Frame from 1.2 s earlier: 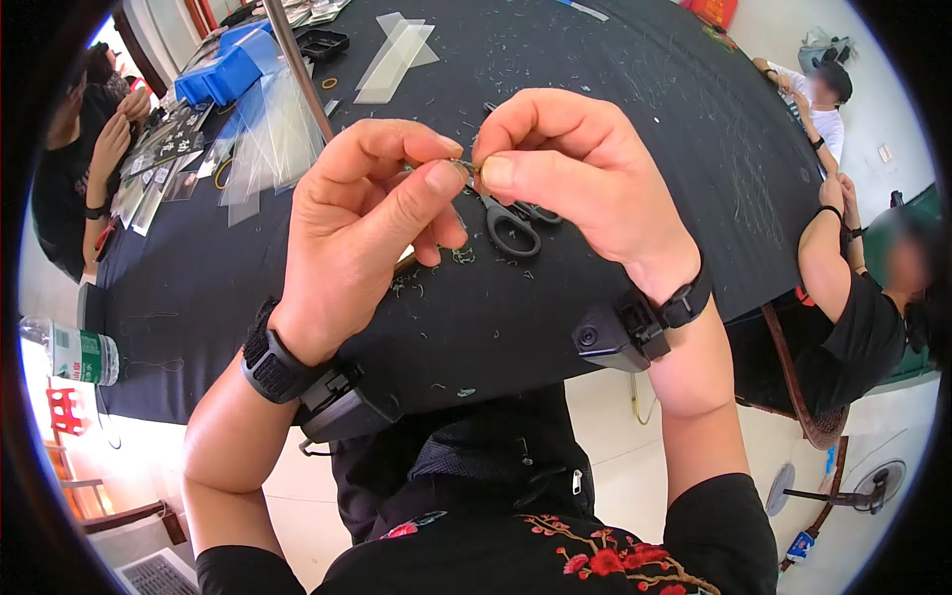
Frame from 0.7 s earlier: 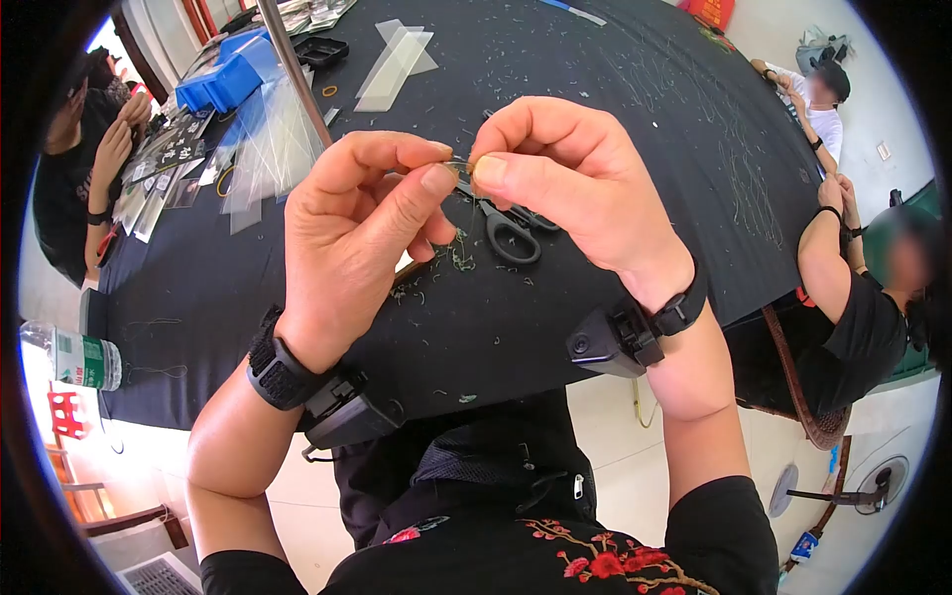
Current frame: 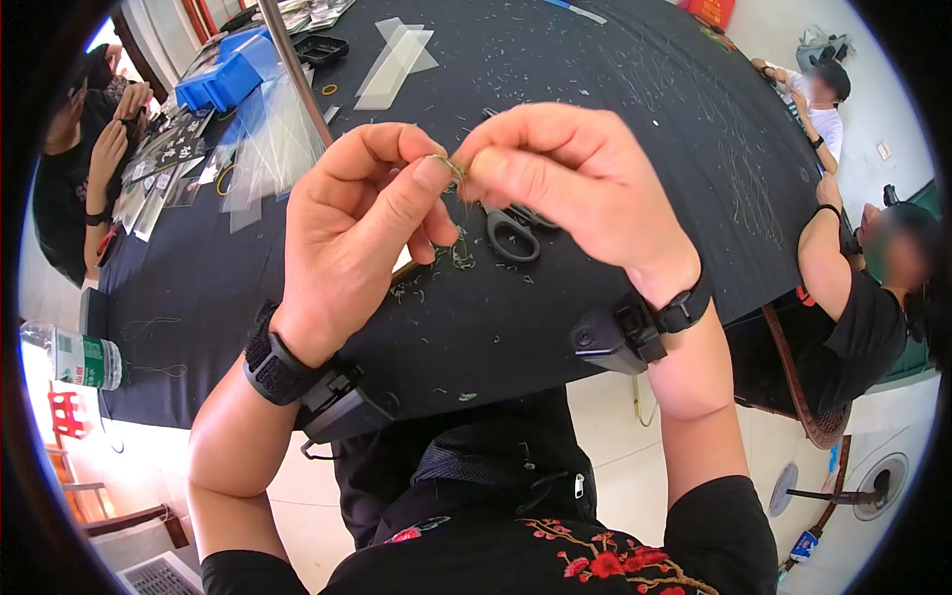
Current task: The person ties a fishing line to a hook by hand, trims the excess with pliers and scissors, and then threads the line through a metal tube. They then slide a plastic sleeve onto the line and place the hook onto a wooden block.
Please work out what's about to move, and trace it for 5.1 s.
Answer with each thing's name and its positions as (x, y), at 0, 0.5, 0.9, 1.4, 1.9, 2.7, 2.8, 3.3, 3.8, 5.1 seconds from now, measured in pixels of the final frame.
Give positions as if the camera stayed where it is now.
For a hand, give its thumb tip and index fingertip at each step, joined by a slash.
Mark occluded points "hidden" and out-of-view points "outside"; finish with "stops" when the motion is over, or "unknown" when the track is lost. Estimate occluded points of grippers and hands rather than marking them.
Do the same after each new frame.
small metal fishing hook: (461, 173) (455, 165) (477, 129) (519, 91) (695, 30) (451, 146) (455, 145) (453, 158) stops
thin green fishing line: (452, 170) (461, 220) (476, 177) (489, 161) (567, 127) (458, 173) (458, 175) (457, 184) (458, 181) (460, 176)
left hand: (432, 165)/(437, 154) (441, 177)/(439, 161) (452, 181)/(447, 132) (472, 203)/(472, 203) (470, 211)/(470, 205) (447, 191)/(448, 161) (449, 192)/(453, 168) (433, 188)/(444, 173) (440, 190)/(443, 177) (445, 185)/(451, 168)
right hand: (487, 166)/(462, 166) (473, 179)/(464, 170) (493, 143)/(481, 144) (525, 111)/(510, 112) (710, 48)/(698, 55) (477, 158)/(454, 145) (481, 159)/(460, 146) (474, 164)/(456, 161) stops

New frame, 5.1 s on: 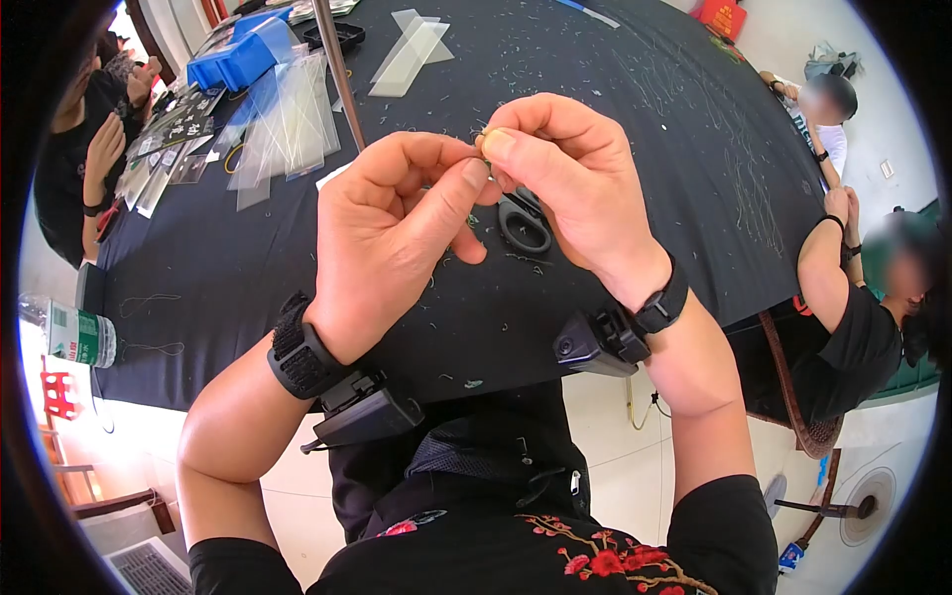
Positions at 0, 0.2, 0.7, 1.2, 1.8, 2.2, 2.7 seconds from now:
small metal fishing hook: (482, 135) (483, 137) (524, 93) (562, 70) (464, 139) hidden hidden
thin green fishing line: (485, 158) (484, 161) (518, 171) (535, 199) (522, 273) (508, 333) (481, 440)
left hand: (469, 165)/(475, 150) (467, 170)/(470, 158) (497, 219)/(495, 220) (509, 376)/(502, 366) (543, 589)/(748, 408) outside/(832, 475) (529, 448)/(564, 326)
right hand: (502, 141)/(484, 137) (498, 141)/(484, 142) (529, 105)/(518, 106) (568, 72)/(557, 80) (468, 149)/(464, 158) (502, 159)/(493, 169) (727, 359)/(726, 366)

